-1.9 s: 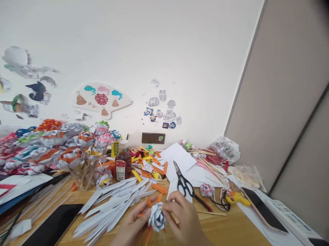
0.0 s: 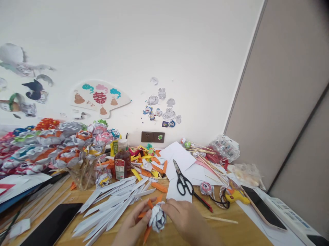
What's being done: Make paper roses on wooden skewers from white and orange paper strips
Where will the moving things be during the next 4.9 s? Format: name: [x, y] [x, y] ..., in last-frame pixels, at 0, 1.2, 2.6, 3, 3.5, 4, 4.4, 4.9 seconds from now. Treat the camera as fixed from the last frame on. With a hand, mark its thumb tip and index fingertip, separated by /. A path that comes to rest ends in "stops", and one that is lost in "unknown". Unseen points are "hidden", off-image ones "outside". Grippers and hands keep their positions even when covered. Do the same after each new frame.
white paper rose with orange leaves: [157, 217] [157, 214] [157, 215] [157, 216] [157, 217] [155, 227] [154, 231] [152, 234]
wooden skewer: [199, 216] [190, 210] [191, 208] [191, 208] [191, 212] [191, 217] [189, 208] [190, 209]
left hand: [152, 208]/[156, 198] [154, 209]/[156, 205] [153, 210]/[157, 203] [153, 210]/[156, 205] [153, 211]/[157, 203] [155, 209]/[158, 207] [156, 212]/[157, 212] [156, 210]/[157, 217]
right hand: [164, 212]/[160, 210] [165, 210]/[164, 213] [167, 208]/[162, 205] [167, 208]/[162, 207] [165, 209]/[161, 208] [170, 206]/[165, 205] [160, 216]/[157, 221] [158, 223]/[154, 227]

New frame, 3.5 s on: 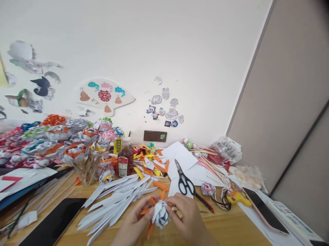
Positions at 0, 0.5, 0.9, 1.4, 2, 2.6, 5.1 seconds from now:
white paper rose with orange leaves: [160, 215] [158, 224] [156, 228] [154, 230] [160, 215] stops
wooden skewer: [193, 211] [194, 216] [191, 207] [192, 209] [200, 214] [200, 216] [191, 216]
left hand: [156, 208]/[159, 201] [158, 206]/[160, 205] [159, 209]/[159, 209] [159, 208]/[159, 214] [155, 209]/[160, 198] stops
right hand: [168, 207]/[164, 206] [173, 204]/[167, 203] [163, 214]/[159, 218] [160, 220]/[156, 224] [167, 203]/[164, 208] [167, 204]/[162, 205] [170, 204]/[165, 199]

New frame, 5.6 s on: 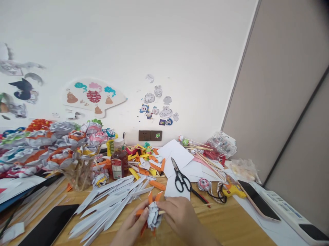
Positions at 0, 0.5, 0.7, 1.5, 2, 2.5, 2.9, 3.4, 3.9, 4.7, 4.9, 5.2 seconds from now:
white paper rose with orange leaves: [154, 215] [149, 215] [150, 219] [150, 220] [150, 220] [151, 222] [151, 223] [152, 223] [151, 225] [151, 220] [152, 215] [154, 216]
wooden skewer: [184, 215] [197, 213] [191, 213] [192, 216] [194, 217] [196, 219] [196, 219] [196, 217] [196, 218] [194, 212] [193, 212] [189, 210]
left hand: [149, 206]/[154, 199] [147, 197]/[153, 208] [149, 201]/[148, 214] [150, 204]/[146, 217] [151, 204]/[147, 217] [152, 205]/[147, 217] [152, 205]/[148, 218] [155, 211]/[150, 217] [153, 209]/[149, 218] [149, 204]/[148, 213] [153, 208]/[152, 209] [153, 207]/[154, 211]
right hand: [163, 209]/[156, 207] [175, 189]/[170, 187] [167, 199]/[161, 202] [159, 210]/[155, 216] [158, 211]/[155, 214] [158, 213]/[155, 216] [157, 213]/[157, 219] [157, 214]/[157, 219] [157, 216]/[159, 221] [158, 213]/[151, 211] [163, 207]/[154, 203] [162, 207]/[157, 206]

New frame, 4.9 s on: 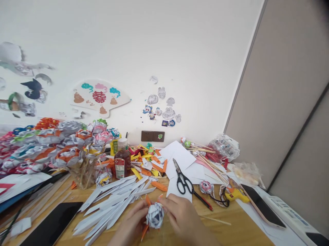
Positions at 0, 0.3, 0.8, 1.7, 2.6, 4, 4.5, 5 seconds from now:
white paper rose with orange leaves: [155, 215] [156, 216] [155, 225] [155, 225] [156, 227] [156, 209] [153, 219] [154, 225]
wooden skewer: [195, 215] [192, 212] [191, 206] [193, 211] [195, 214] [203, 208] [190, 205] [190, 205]
left hand: [155, 208]/[154, 209] [156, 208]/[156, 212] [156, 210]/[155, 217] [157, 210]/[155, 218] [158, 211]/[155, 220] [145, 195]/[157, 200] unknown
right hand: [165, 207]/[157, 203] [164, 208]/[159, 206] [158, 221]/[159, 221] [158, 217]/[158, 219] [158, 220]/[158, 222] [167, 196]/[168, 201] [167, 201]/[160, 197] [161, 215]/[159, 217]

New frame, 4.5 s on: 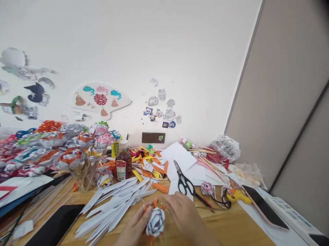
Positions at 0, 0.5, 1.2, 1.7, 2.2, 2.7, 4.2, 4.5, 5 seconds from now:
white paper rose with orange leaves: [155, 221] [156, 228] [155, 230] [155, 231] [155, 232] [156, 233] [154, 235] [154, 238] [153, 239]
wooden skewer: [192, 206] [192, 207] [194, 214] [196, 214] [195, 215] [195, 219] [191, 212] [188, 214] [191, 217]
right hand: [168, 203]/[161, 198] [163, 217]/[161, 219] [161, 219]/[159, 223] [161, 220]/[158, 224] [160, 221]/[157, 223] [161, 222]/[156, 226] [161, 223]/[157, 226] [158, 234]/[158, 230] [156, 230]/[158, 236]

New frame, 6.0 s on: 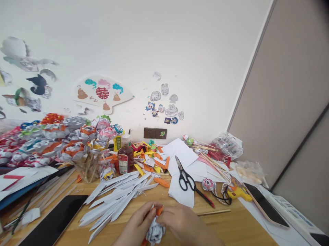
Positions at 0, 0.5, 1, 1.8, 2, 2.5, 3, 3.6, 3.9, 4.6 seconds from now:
white paper rose with orange leaves: [155, 230] [156, 230] [155, 231] [154, 229] [155, 229] [155, 230] [156, 228] [153, 200] [155, 199] [155, 198]
wooden skewer: [195, 215] [197, 220] [195, 218] [195, 208] [196, 210] [199, 221] [202, 225] [186, 215] [189, 216] [193, 203]
left hand: [159, 207]/[163, 208] [159, 207]/[163, 207] [157, 209]/[162, 207] [159, 208]/[162, 207] [160, 207]/[162, 206] [158, 208]/[162, 207] [159, 206]/[160, 203] [150, 194]/[154, 191] [149, 195]/[153, 185] [152, 196]/[154, 193]
right hand: [160, 223]/[158, 229] [161, 222]/[156, 230] [160, 224]/[154, 227] [161, 222]/[157, 226] [160, 224]/[157, 227] [160, 224]/[154, 229] [164, 218]/[153, 219] [168, 197]/[160, 195] [169, 195]/[164, 191] [169, 208]/[161, 210]

